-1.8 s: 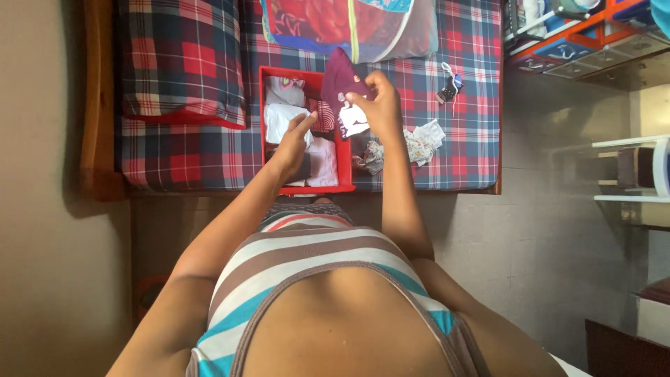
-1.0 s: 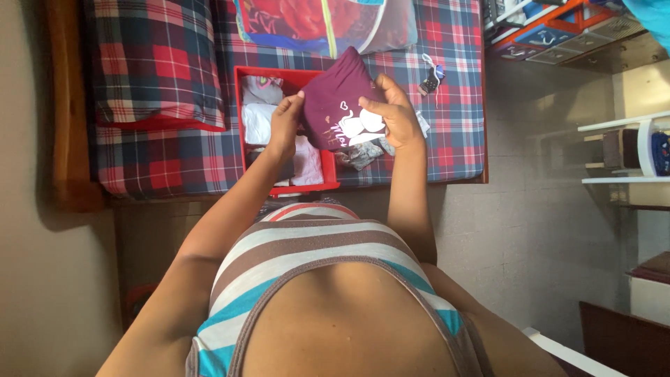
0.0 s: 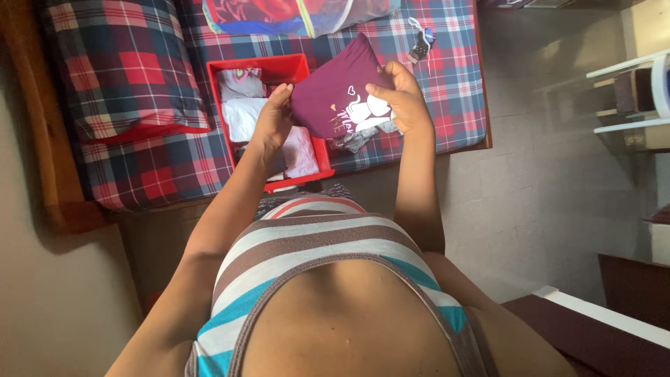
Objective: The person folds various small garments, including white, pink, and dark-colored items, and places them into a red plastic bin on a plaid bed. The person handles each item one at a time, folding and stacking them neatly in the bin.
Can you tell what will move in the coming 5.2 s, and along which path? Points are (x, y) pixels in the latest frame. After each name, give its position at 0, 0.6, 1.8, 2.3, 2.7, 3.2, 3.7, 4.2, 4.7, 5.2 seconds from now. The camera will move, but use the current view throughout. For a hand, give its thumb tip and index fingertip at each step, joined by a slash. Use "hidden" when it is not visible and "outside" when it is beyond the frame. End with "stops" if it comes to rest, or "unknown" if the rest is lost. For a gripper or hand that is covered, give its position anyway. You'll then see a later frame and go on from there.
purple shirt with white cat print: (341, 92) (269, 119) (304, 110) (242, 95) (220, 82) (217, 73) (230, 78) (220, 79) stops
white patterned baby pants: (358, 140) (358, 140) (358, 140) (358, 140) (358, 140) (358, 140) (358, 140) (358, 140) (349, 123) (330, 121)
left hand: (285, 87)/(294, 90) (260, 118)/(282, 111) (301, 117)/(308, 114) (219, 86)/(212, 85) (208, 76)/(201, 66) (224, 85)/(214, 70) (226, 88)/(216, 75) (323, 116)/(317, 101) (324, 134)/(317, 127) (331, 103)/(342, 106)
right hand: (368, 86)/(376, 74) (257, 145)/(268, 141) (325, 115)/(326, 113) (252, 73)/(255, 73) (227, 66)/(230, 72) (226, 79)/(225, 63) (248, 88)/(250, 74) (349, 146)/(356, 149) (353, 127)/(357, 126) (319, 135)/(319, 129)

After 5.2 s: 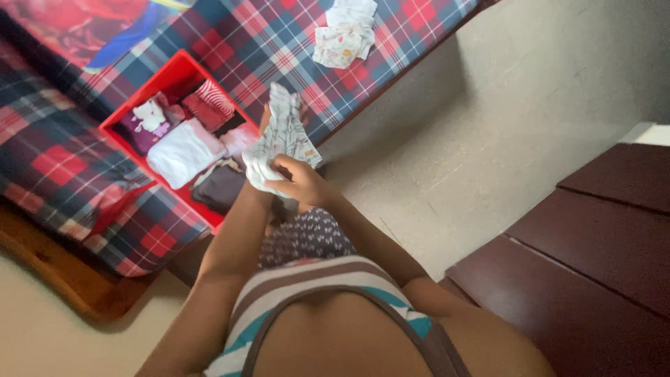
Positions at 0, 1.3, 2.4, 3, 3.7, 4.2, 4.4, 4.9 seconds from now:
white patterned baby pants: (281, 141) (300, 251) (312, 240) (290, 236) (300, 222) (284, 177) (264, 217) (254, 245)
left hand: (273, 109)/(290, 102) (293, 239)/(284, 222) (313, 241)/(299, 217) (285, 229)/(288, 211) (285, 222)/(287, 198) (262, 171)/(271, 163) (253, 193)/(261, 182) (237, 213)/(249, 198)
right hand: (270, 184)/(269, 171) (299, 242)/(306, 225) (327, 227)/(322, 216) (297, 245)/(295, 220) (295, 249)/(289, 232) (294, 246)/(278, 236) (260, 286)/(244, 273) outside/(199, 366)

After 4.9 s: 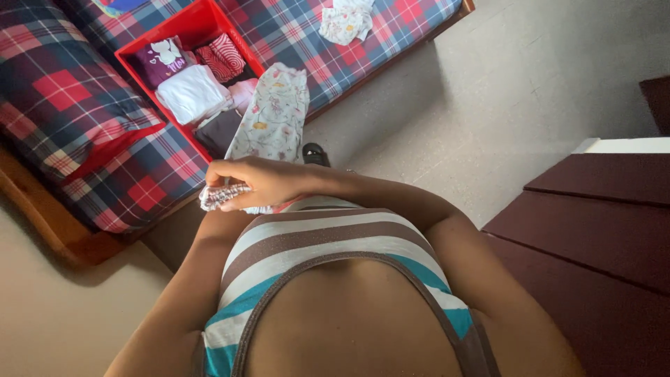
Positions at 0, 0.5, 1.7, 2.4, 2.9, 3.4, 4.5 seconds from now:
white patterned baby pants: (266, 128) (262, 102) (306, 94) (335, 89) (325, 95) (298, 119) (223, 136)
left hand: (247, 117)/(261, 101) (245, 92)/(273, 76) (265, 78)/(305, 71) (301, 80)/(336, 82) (314, 92)/(289, 64) (286, 131)/(283, 121) (235, 153)/(218, 135)
right hand: (225, 209)/(213, 191) (244, 124)/(231, 106) (330, 82)/(327, 85) (343, 98)/(345, 73) (338, 106)/(341, 80) (314, 125)/(321, 115) (231, 131)/(232, 125)

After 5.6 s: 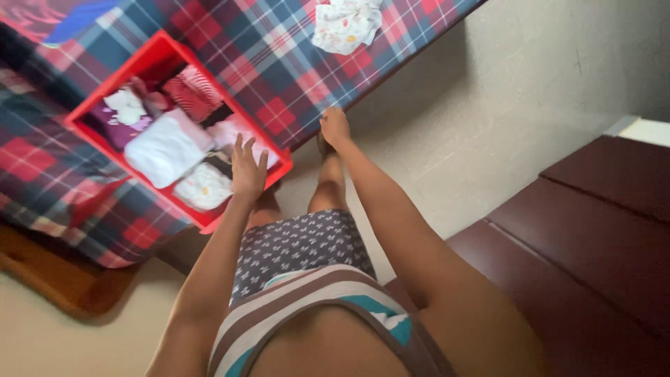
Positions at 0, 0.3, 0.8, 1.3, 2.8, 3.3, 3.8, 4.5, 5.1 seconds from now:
white floral baby garment: (343, 28) (343, 28) (308, 89) (304, 140) (250, 260) (292, 245) (303, 228) (226, 236) (187, 198)
left hand: (266, 153)/(252, 139) (324, 129)/(312, 117) (298, 110)/(303, 113) (290, 123)/(309, 112) (262, 291)/(264, 250) (301, 296)/(306, 251) (279, 260)/(281, 228) (213, 268)/(218, 239) (182, 212)/(169, 214)
right hand: (320, 118)/(324, 113) (345, 36)/(342, 19) (321, 86)/(318, 82) (325, 125)/(331, 111) (286, 257)/(291, 211) (297, 218)/(288, 187) (298, 220)/(294, 193) (225, 237)/(227, 215) (186, 197)/(176, 180)

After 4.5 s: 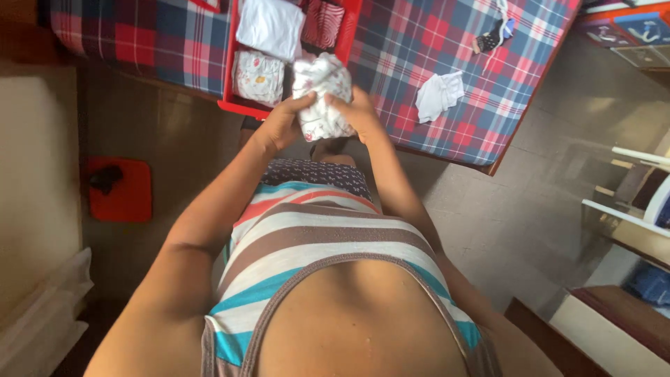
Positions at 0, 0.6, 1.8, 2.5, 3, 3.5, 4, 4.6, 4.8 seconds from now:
white floral baby garment: (322, 97) (250, 82) (238, 84) (221, 79) stops
small white garment: (439, 95) (439, 95) (439, 95) (433, 117) (422, 107) (427, 102) (404, 90) (323, 27) (318, 29)
left hand: (313, 99)/(324, 91) (234, 71)/(220, 61) (247, 77)/(240, 54) (399, 128)/(409, 110) (404, 102)/(402, 111) (399, 111)/(404, 113) (379, 90)/(390, 92) (301, 47)/(305, 44) (307, 42)/(297, 32)
right hand: (330, 95)/(333, 89) (251, 66)/(257, 50) (259, 75)/(260, 52) (432, 118)/(435, 128) (409, 122)/(418, 118) (420, 114)/(432, 109) (390, 109)/(397, 102) (328, 48)/(343, 42) (328, 50)/(343, 41)

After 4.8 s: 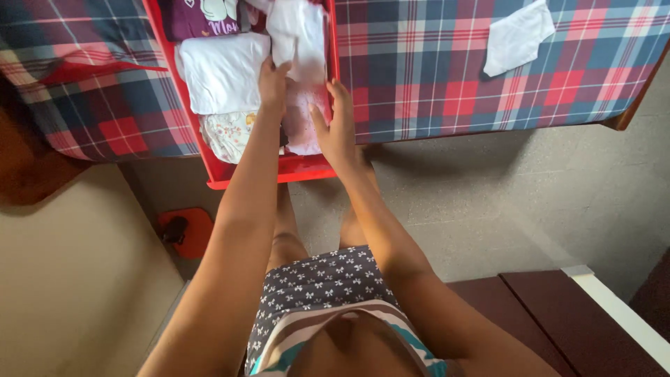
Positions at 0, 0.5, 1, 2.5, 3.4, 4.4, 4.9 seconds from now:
small white garment: (298, 40) (306, 22) (298, 27) (340, 58) stops
plain white baby garment: (518, 38) (518, 38) (518, 38) (535, 43) (349, 266) (424, 341) (409, 302)
left hand: (291, 65)/(276, 51) (311, 39)/(309, 23) (276, 25)/(280, 14) (444, 113)/(441, 101) (352, 232)/(380, 219) (450, 337)/(493, 299) (432, 302)/(477, 280)
right hand: (314, 107)/(330, 84) (354, 123)/(358, 111) (290, 78)/(296, 59) (518, 51)/(538, 47) (339, 344)/(350, 347) outside/(465, 359) (402, 325)/(441, 336)

